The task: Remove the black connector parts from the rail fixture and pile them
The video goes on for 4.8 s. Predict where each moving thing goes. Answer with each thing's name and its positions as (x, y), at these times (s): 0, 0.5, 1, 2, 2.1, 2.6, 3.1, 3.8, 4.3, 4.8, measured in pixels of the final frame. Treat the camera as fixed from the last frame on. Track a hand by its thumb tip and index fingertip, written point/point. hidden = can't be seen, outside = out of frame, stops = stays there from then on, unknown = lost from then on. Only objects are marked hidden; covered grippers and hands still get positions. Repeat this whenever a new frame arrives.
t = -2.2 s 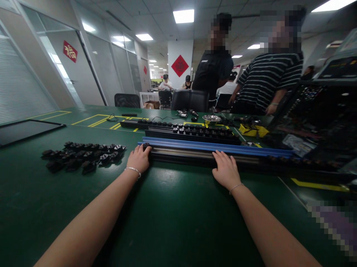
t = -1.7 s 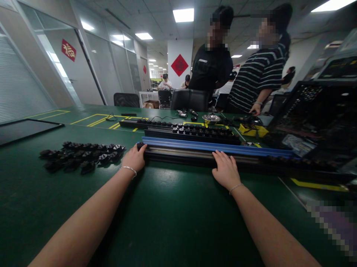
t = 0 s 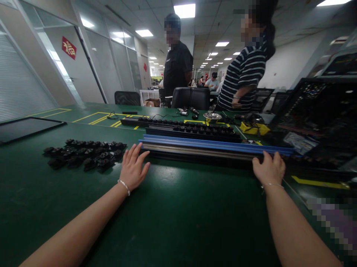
black connector part: (261, 157) (262, 157) (260, 157) (249, 155) (247, 155) (237, 153) (225, 153) (216, 152) (210, 151) (204, 151)
left hand: (147, 163)/(148, 153) (160, 154)/(157, 142) (158, 159)/(155, 147) (157, 160)/(155, 147) (157, 160)/(155, 147) (157, 160)/(155, 147) (157, 160)/(155, 148) (157, 160)/(155, 147) (157, 161)/(155, 148) (161, 162)/(160, 148)
right hand: (255, 158)/(263, 152) (256, 158)/(265, 153) (254, 158)/(262, 152) (246, 158)/(248, 150) (245, 157)/(247, 149) (237, 157)/(236, 149) (227, 158)/(225, 149) (218, 159)/(215, 149) (212, 161)/(211, 148) (207, 162)/(206, 148)

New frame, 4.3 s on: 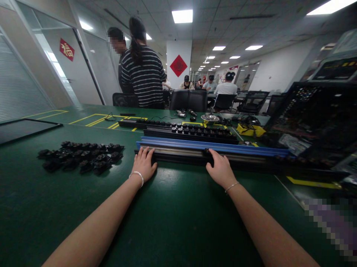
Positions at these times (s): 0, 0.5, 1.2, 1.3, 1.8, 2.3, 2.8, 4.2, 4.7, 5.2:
black connector part: (207, 153) (202, 152) (198, 151) (198, 151) (194, 151) (185, 149) (179, 149) (164, 147) (156, 146) (150, 146)
left hand: (155, 162)/(153, 149) (159, 163)/(158, 150) (195, 164)/(202, 154) (198, 164)/(204, 153) (196, 160)/(199, 152) (184, 160)/(189, 151) (180, 160)/(184, 150) (165, 159)/(169, 148) (157, 158)/(161, 147) (151, 157)/(154, 147)
right hand: (209, 163)/(208, 150) (205, 164)/(203, 150) (204, 167)/(201, 150) (205, 167)/(201, 150) (211, 166)/(208, 152) (212, 166)/(208, 153) unknown

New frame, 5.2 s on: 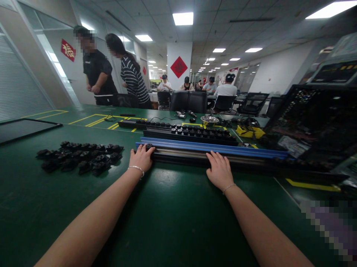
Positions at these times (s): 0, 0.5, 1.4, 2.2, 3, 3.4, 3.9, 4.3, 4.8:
black connector part: (149, 147) (143, 146) (132, 146) (118, 149) hidden hidden hidden hidden hidden
black connector part: hidden hidden hidden hidden (274, 163) (270, 162) (264, 161) (260, 160) (252, 159)
left hand: (150, 158)/(154, 148) (144, 157)/(148, 147) (135, 156)/(136, 146) (125, 154)/(125, 149) (131, 148)/(129, 140) (156, 159)/(156, 147) (153, 163)/(151, 150) stops

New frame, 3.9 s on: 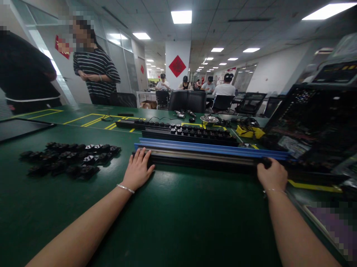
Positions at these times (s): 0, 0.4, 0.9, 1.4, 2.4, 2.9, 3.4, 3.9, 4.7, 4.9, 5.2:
black connector part: (266, 162) (262, 161) (254, 160) (242, 158) (227, 157) (224, 156) (215, 156) (209, 156) (201, 154) stops
left hand: (153, 165)/(150, 151) (153, 164)/(151, 152) (153, 164)/(152, 152) (153, 164)/(152, 152) (153, 163)/(152, 152) (153, 163)/(152, 152) (153, 163)/(152, 152) (153, 163)/(152, 152) (169, 168)/(172, 154) (185, 173)/(192, 160) (201, 173)/(208, 156)
right hand: (261, 163)/(268, 159) (258, 163)/(262, 158) (253, 163)/(255, 158) (246, 162)/(244, 157) (235, 162)/(230, 156) (231, 162)/(225, 156) (222, 163)/(218, 154) (215, 164)/(211, 154) (211, 169)/(204, 154) stops

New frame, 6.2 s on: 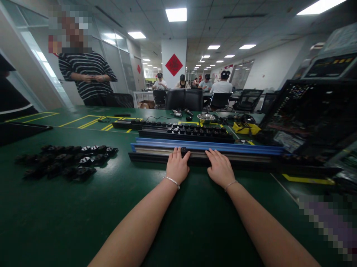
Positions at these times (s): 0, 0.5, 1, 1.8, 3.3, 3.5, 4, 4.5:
black connector part: (184, 151) (178, 150) (172, 150) (163, 149) (144, 148) (141, 148) (137, 147) (136, 147)
left hand: (187, 165)/(190, 151) (181, 165)/(183, 151) (176, 164)/(178, 151) (167, 162)/(169, 150) (145, 160)/(149, 149) (143, 160)/(146, 148) (139, 160)/(142, 148) (138, 159)/(142, 147)

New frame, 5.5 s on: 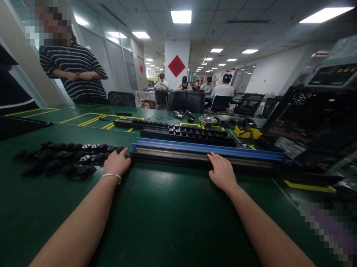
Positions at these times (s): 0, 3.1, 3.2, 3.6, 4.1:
black connector part: hidden (264, 162) (263, 162) (256, 161) (247, 159)
left hand: (129, 156)/(128, 148) (152, 162)/(153, 150) stops
right hand: (214, 168)/(208, 155) (260, 163)/(264, 160) (259, 163)/(262, 160) (256, 163)/(257, 160) (253, 164)/(250, 159)

